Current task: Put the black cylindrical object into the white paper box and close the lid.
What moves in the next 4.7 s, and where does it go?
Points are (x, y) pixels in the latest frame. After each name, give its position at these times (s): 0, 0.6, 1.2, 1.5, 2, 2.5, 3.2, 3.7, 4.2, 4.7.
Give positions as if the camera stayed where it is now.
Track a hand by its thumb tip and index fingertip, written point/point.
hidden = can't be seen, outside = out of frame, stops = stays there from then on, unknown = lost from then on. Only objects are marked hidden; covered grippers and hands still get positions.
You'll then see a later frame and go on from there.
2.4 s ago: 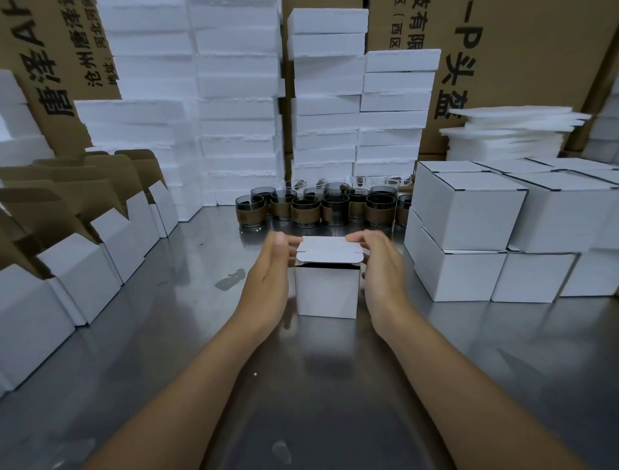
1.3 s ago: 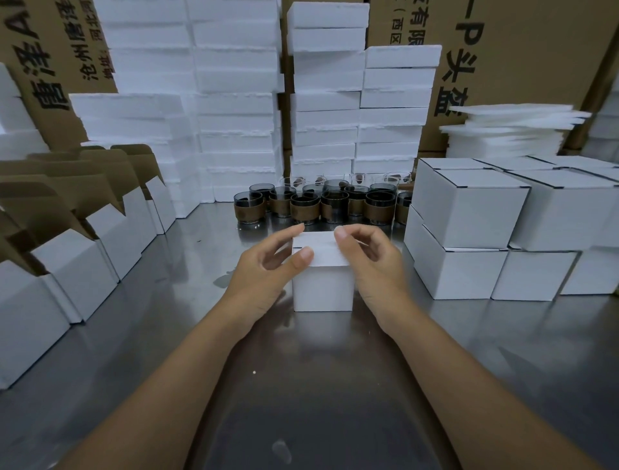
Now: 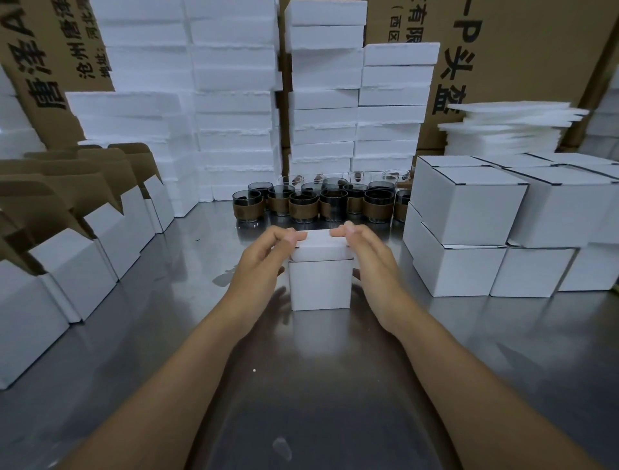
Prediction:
white paper box: (320, 272) (319, 268) (312, 257) (311, 245) (530, 26) (605, 120) hidden hidden hidden hidden
white paper box: (63, 269) (63, 269) (63, 269) (63, 269) (63, 269) (63, 269) (63, 269) (63, 269) outside outside
left hand: (293, 227)/(309, 242) (297, 241)/(302, 222) (289, 238)/(291, 228) (259, 227)/(270, 226) (277, 245)/(286, 238) (286, 247)/(295, 238) (294, 251)/(298, 243) (295, 259)/(301, 246) (294, 260)/(299, 250) (292, 261)/(297, 250)
right hand: (337, 228)/(328, 238) (336, 238)/(336, 221) (275, 283)/(321, 228) (296, 270)/(325, 214) (491, 42)/outside (572, 125)/outside (460, 67)/outside outside (1, 318)/outside (37, 288)/(10, 268)

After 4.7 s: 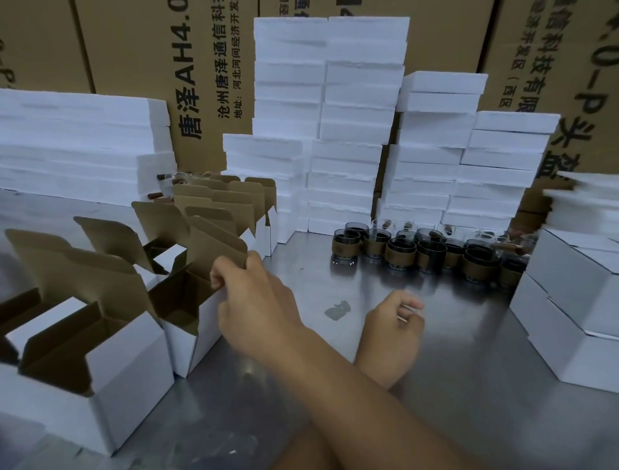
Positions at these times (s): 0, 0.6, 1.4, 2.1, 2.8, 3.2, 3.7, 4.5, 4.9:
white paper box: (192, 315) (333, 222) (415, 312) (425, 301) (431, 300) (445, 303) stops
black glass cup with brown sleeve: (430, 253) hidden hidden hidden (467, 271) (488, 274) (469, 315) (463, 306) (463, 305)
left hand: (413, 312)/(422, 304) (364, 296)/(373, 286) (411, 286)/(399, 262) (416, 289)/(396, 261) (421, 284)/(396, 261) (395, 279)/(385, 266) (455, 296)/(453, 284) (472, 312)/(462, 285) (458, 307)/(449, 280)
right hand: (225, 298)/(214, 279) (383, 224)/(383, 222) (443, 283)/(429, 254) (431, 267)/(435, 245) (456, 263)/(474, 261) (499, 261)/(506, 252) (486, 296)/(446, 295) (500, 299)/(456, 293) (479, 306)/(458, 292)

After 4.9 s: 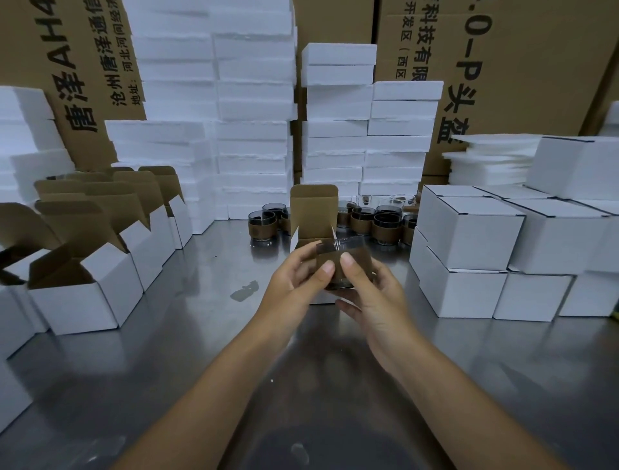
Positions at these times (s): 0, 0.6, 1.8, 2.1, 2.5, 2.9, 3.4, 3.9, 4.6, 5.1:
white paper box: (314, 264) (314, 264) (314, 264) (314, 264) (314, 264) (314, 264) (314, 264) (314, 264) (315, 269) (323, 278)
black glass cup with brown sleeve: (343, 264) (355, 261) (340, 278) (339, 274) (336, 278) (337, 277) (352, 272) (351, 278) (361, 257) (352, 252)
left hand: (333, 265)/(330, 242) (317, 257)/(324, 249) (318, 258)/(336, 249) (329, 271)/(337, 251) (328, 288)/(333, 252) (328, 283)/(336, 251) (338, 274)/(339, 244) (339, 272)/(340, 251) (316, 276)/(313, 241) (307, 282)/(318, 255)
right hand: (344, 260)/(342, 252) (379, 247)/(331, 261) (308, 296)/(345, 251) (311, 298)/(347, 255) (315, 301)/(345, 256) (315, 300)/(345, 255) (350, 252)/(336, 267) (353, 250)/(333, 271) (352, 251)/(361, 248) (327, 266)/(365, 236)

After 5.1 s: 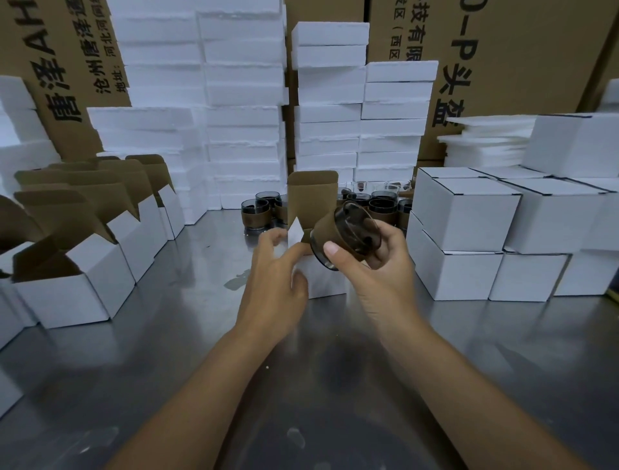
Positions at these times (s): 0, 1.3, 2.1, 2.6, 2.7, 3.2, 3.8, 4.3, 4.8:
white paper box: (317, 264) (350, 278) (347, 282) (347, 287) (344, 291) (343, 290) (334, 288) stops
black glass cup with brown sleeve: (344, 235) (358, 225) (345, 259) (343, 269) (343, 269) hidden hidden hidden hidden
left hand: (301, 269)/(311, 241) (338, 280)/(341, 230) (334, 272)/(333, 257) (323, 247)/(328, 239) (321, 251)/(317, 235) (316, 256)/(326, 248) (330, 262)/(323, 258) (328, 261)/(323, 248) (329, 257)/(320, 250)
right hand: (320, 251)/(358, 219) (339, 247)/(371, 186) (347, 247)/(334, 239) (359, 249)/(369, 231) (356, 254)/(366, 228) (356, 256)/(353, 245) (339, 251)/(339, 242) (338, 253)/(337, 241) (342, 249)/(338, 239)

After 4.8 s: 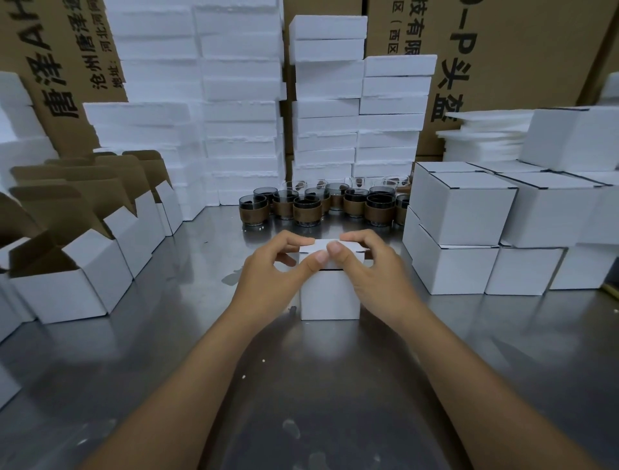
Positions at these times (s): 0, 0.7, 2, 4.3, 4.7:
white paper box: (330, 282) (328, 279) (389, 175) hidden hidden
white paper box: (71, 277) (71, 277) (71, 277) (40, 274) (56, 280)
left hand: (325, 251)/(317, 244) (303, 250)/(313, 244) (304, 241)/(302, 236) unknown
right hand: (337, 243)/(335, 234) (346, 246)/(340, 229) (375, 171)/(432, 114) (84, 281)/(60, 229) (76, 281)/(91, 256)

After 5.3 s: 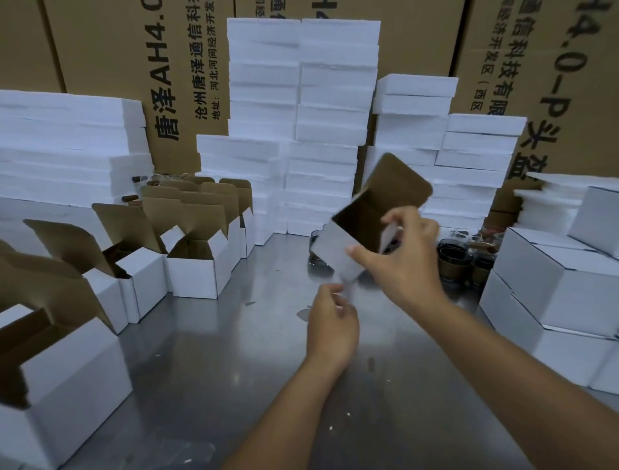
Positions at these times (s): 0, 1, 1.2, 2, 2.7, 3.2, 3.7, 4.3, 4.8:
white paper box: (356, 237) (390, 301) (387, 295) (387, 291) (403, 295) stops
black glass cup with brown sleeve: hidden hidden hidden (413, 268) (412, 301) (415, 299) (415, 299) (432, 301) (421, 304)
left hand: (343, 297)/(344, 286) (375, 281)/(356, 256) (373, 279)/(352, 258) (372, 277)/(360, 269) (360, 272)/(361, 269) (409, 289)/(397, 282) (417, 292)/(399, 282) (392, 289)/(404, 287) (391, 285)/(405, 286)
right hand: (347, 246)/(379, 221) (411, 273)/(415, 255) (393, 277)/(395, 251) (396, 270)/(413, 267) (408, 294)/(424, 284) (434, 285)/(412, 285) (430, 290)/(410, 288) (451, 285)/(409, 289) (422, 297)/(408, 293)

